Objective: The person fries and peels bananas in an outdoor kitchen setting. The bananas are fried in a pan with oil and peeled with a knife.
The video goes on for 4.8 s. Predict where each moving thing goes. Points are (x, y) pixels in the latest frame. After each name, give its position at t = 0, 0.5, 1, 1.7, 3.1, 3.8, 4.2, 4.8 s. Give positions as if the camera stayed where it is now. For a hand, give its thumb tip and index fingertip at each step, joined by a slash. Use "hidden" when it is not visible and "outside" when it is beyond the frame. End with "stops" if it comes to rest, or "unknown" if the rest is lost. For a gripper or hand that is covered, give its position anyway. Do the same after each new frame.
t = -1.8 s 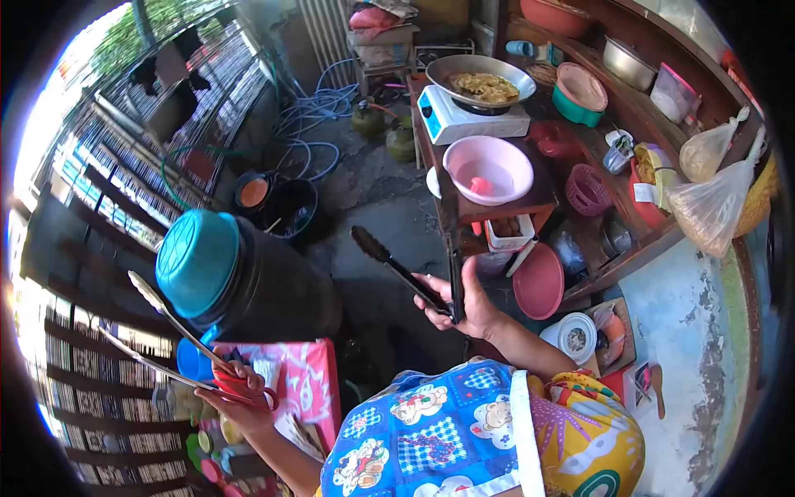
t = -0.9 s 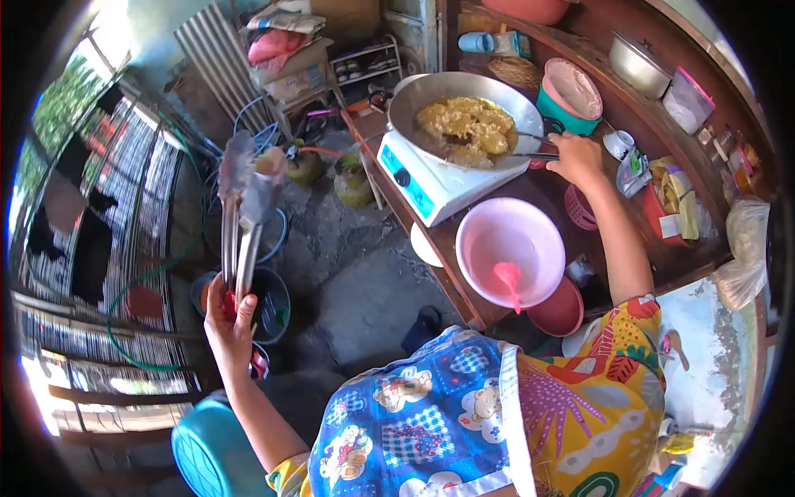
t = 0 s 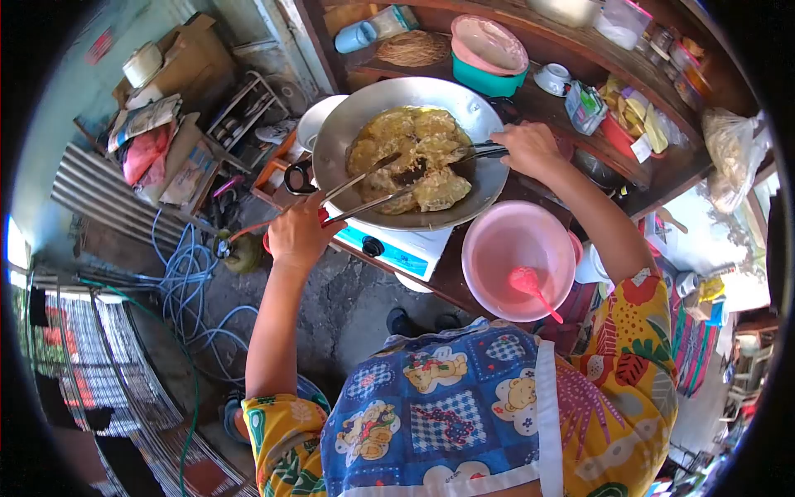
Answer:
red-handled metal tongs: (360, 193) (333, 186) (329, 188) (354, 193) (380, 162) (404, 155) (383, 145) (405, 163)
black tongs: (482, 152) (456, 203) (457, 203) (466, 187) (489, 194) (508, 200) (524, 182) (521, 187)
battered banana fritter: (441, 189) (441, 189) (441, 189) (441, 189) (446, 193) (464, 191) (466, 171) (476, 177)
left hand: (341, 225)/(322, 197) (320, 210)/(308, 182) (315, 216)/(297, 190) (340, 215)/(333, 194) (369, 182)/(361, 157) (395, 166)/(393, 150) (372, 162)/(370, 133) (394, 178)/(392, 160)
right hand: (509, 160)/(499, 141) (477, 221)/(482, 194) (480, 223)/(482, 188) (488, 206)/(485, 180) (526, 206)/(508, 179) (551, 212)/(530, 190) (557, 201)/(548, 169) (549, 213)/(545, 177)

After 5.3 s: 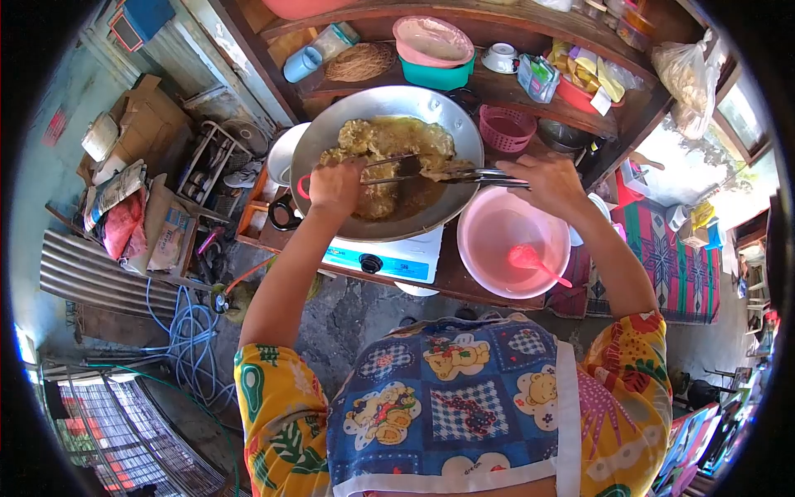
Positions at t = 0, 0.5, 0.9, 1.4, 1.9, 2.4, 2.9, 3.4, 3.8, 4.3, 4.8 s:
red-handled metal tongs: (373, 171) (372, 169) (366, 160) (353, 172) (344, 183) (370, 166) (351, 168) (351, 176) (324, 181) (345, 168) (342, 167)
black tongs: (487, 178) (508, 172) (491, 169) (448, 149) (475, 133) (472, 138) (501, 155) (452, 146) (447, 135) (473, 134) (499, 123)
battered banana fritter: (447, 169) (452, 171) (440, 179) (421, 187) stops
battered banana fritter: hidden hidden (402, 139) (414, 152) (438, 140) (438, 147) (460, 157) (424, 157) stops
battered banana fritter: hidden hidden hidden hidden hidden hidden (398, 150) (398, 150) (389, 145) (418, 129) (452, 139)
left hand: (362, 189)/(360, 170) (358, 185)/(358, 166) (349, 178)/(340, 170) (340, 193)/(331, 174) (331, 207)/(322, 185) (346, 177)/(347, 176) (347, 183)/(335, 174) (347, 191)/(336, 179) (319, 203)/(306, 180) (337, 188)/(328, 173) (333, 188)/(322, 174)
right hand: (516, 194)/(504, 167) (537, 192)/(528, 161) (514, 178)/(523, 180) (481, 158)/(467, 135) (495, 139)/(496, 133) (496, 148)/(502, 149) (521, 163)/(527, 163) (484, 161)/(472, 129) (478, 143)/(466, 121) (500, 149)/(496, 133) (522, 135)/(531, 119)

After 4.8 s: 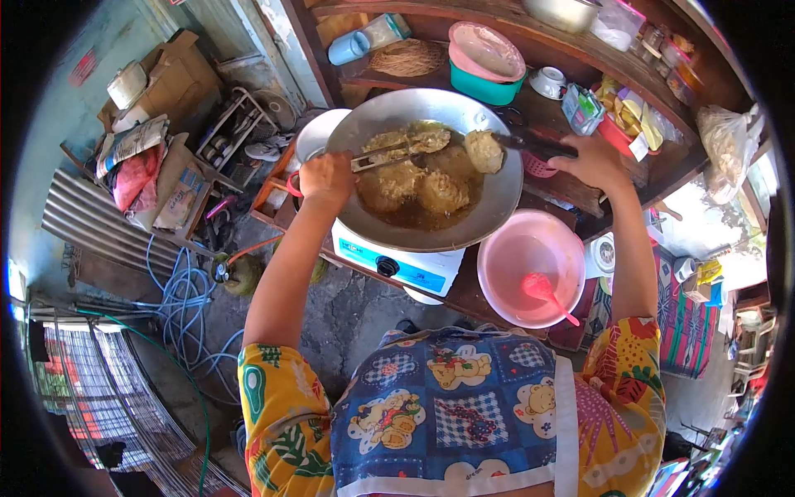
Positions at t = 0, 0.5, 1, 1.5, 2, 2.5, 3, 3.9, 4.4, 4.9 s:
red-handled metal tongs: (369, 159) (347, 164) (341, 167) (319, 179) (311, 186) (309, 193) (328, 208) (390, 217) (385, 209) (345, 201)
black tongs: (534, 145) (465, 142) (489, 116) (431, 137) (440, 124) (449, 177) (487, 146) (483, 153) (539, 198) (519, 201)
battered banana fritter: (430, 139) (422, 144) (447, 126) (435, 143) (435, 143) (435, 143) hidden hidden hidden hidden
battered banana fritter: (399, 179) (399, 179) (399, 179) (399, 179) (399, 179) (396, 183) (438, 144) (437, 144) (487, 202) (486, 200)
left hand: (355, 178)/(347, 162) (339, 182)/(328, 165) (335, 189)/(322, 170) (315, 204)/(300, 185) (319, 211)/(292, 179) (307, 222)/(285, 194) (327, 240)/(307, 202) (384, 243)/(370, 220) (374, 235)/(361, 208) (335, 230)/(314, 204)
right hand: (555, 162)/(566, 148) (493, 155)/(489, 131) (509, 132)/(518, 115) (468, 144)/(452, 123) (467, 136)/(463, 111) (479, 187)/(466, 162) (516, 160)/(516, 163) (506, 172)/(509, 169) (565, 197)/(563, 210) (536, 222)/(540, 200)

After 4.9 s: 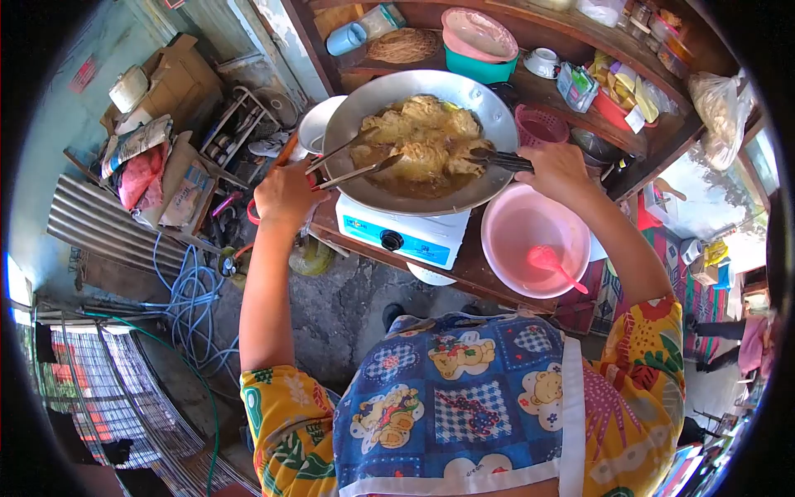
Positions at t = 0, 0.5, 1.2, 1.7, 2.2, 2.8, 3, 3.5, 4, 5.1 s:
red-handled metal tongs: (335, 168) (298, 153) (287, 148) (292, 142) (296, 145) (302, 169) (300, 166) (303, 162) (308, 155) (323, 142)
black tongs: (503, 160) (429, 151) (416, 173) (440, 158) (412, 160) (452, 135) (452, 142) (445, 153) (467, 148) (454, 152)
battered banana fritter: (422, 159) (422, 159) (361, 166) (383, 163) (372, 169) stops
battered banana fritter: (468, 158) (405, 157) (387, 142) (387, 142) (387, 142) (394, 158) (398, 161) (400, 169) stops
left hand: (327, 195)/(307, 173) (289, 182)/(283, 139) (277, 175)/(264, 146) (282, 170)/(273, 133) (284, 173)/(271, 141) (292, 190)/(284, 162) (292, 186)/(283, 161) (294, 184)/(284, 160) (297, 177)/(289, 150) (307, 167)/(302, 133)
right hand: (521, 179)/(525, 159) (441, 172)/(442, 145) (435, 189)/(444, 165) (451, 172)/(471, 163) (421, 169)/(440, 153) (465, 148)/(485, 137) (466, 146)/(484, 138) (462, 155)/(485, 158) (479, 161)/(497, 147) (471, 157)/(488, 150)

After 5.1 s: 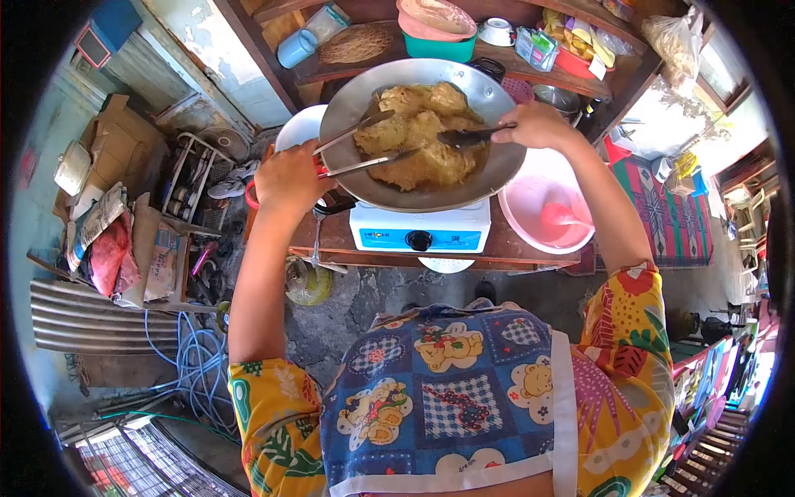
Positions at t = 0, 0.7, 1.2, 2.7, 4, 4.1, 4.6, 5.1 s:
red-handled metal tongs: (342, 152) (340, 173) (311, 166) (693, 328) (711, 414) (706, 418) (701, 423) (698, 422)
black tongs: (476, 135) (471, 162) (471, 109) (689, 361) (708, 419) (703, 424) (698, 425) (696, 427)
left hand: (330, 185)/(313, 148) (337, 198)/(318, 172) (303, 202)/(284, 153) (691, 342)/(686, 341) (712, 307)/(706, 306) (708, 308)/(702, 306) (704, 303)/(700, 300) (716, 314)/(715, 313)
right hand: (497, 137)/(505, 126) (490, 171)/(500, 155) (489, 122)/(505, 112) (686, 360)/(687, 344) (710, 406)/(709, 416) (705, 414)/(704, 422) (701, 413)/(697, 430) (716, 366)/(713, 369)

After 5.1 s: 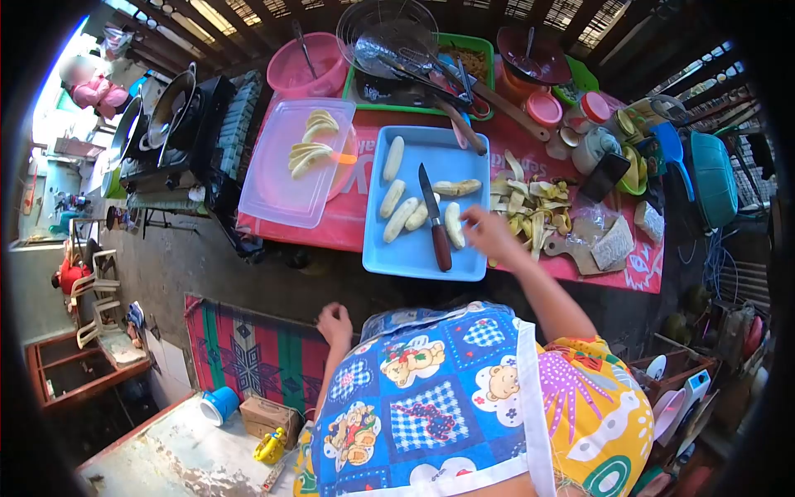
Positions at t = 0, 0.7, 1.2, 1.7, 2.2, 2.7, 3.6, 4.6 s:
knife with brown handle: (435, 217) (487, 207) (569, 240) (563, 206) (575, 208) (569, 178) (530, 244) (525, 237)
peeled banana: (394, 158) (394, 158) (399, 148) (497, 167) (551, 202) (524, 224) (498, 218) (504, 219)
left hand: (341, 308)/(336, 306) (389, 178)/(383, 166) (402, 158)/(395, 136) (504, 167)/(488, 136) (531, 175)/(534, 167) (516, 191)/(528, 189) (465, 191)/(480, 187) (475, 191)/(489, 189)
right hand: (462, 227)/(467, 222) (498, 242)/(499, 205) (565, 265)/(563, 257) (556, 226)/(555, 214) (568, 222)/(554, 205) (568, 210)/(565, 187) (547, 267)/(543, 251) (544, 261)/(539, 240)

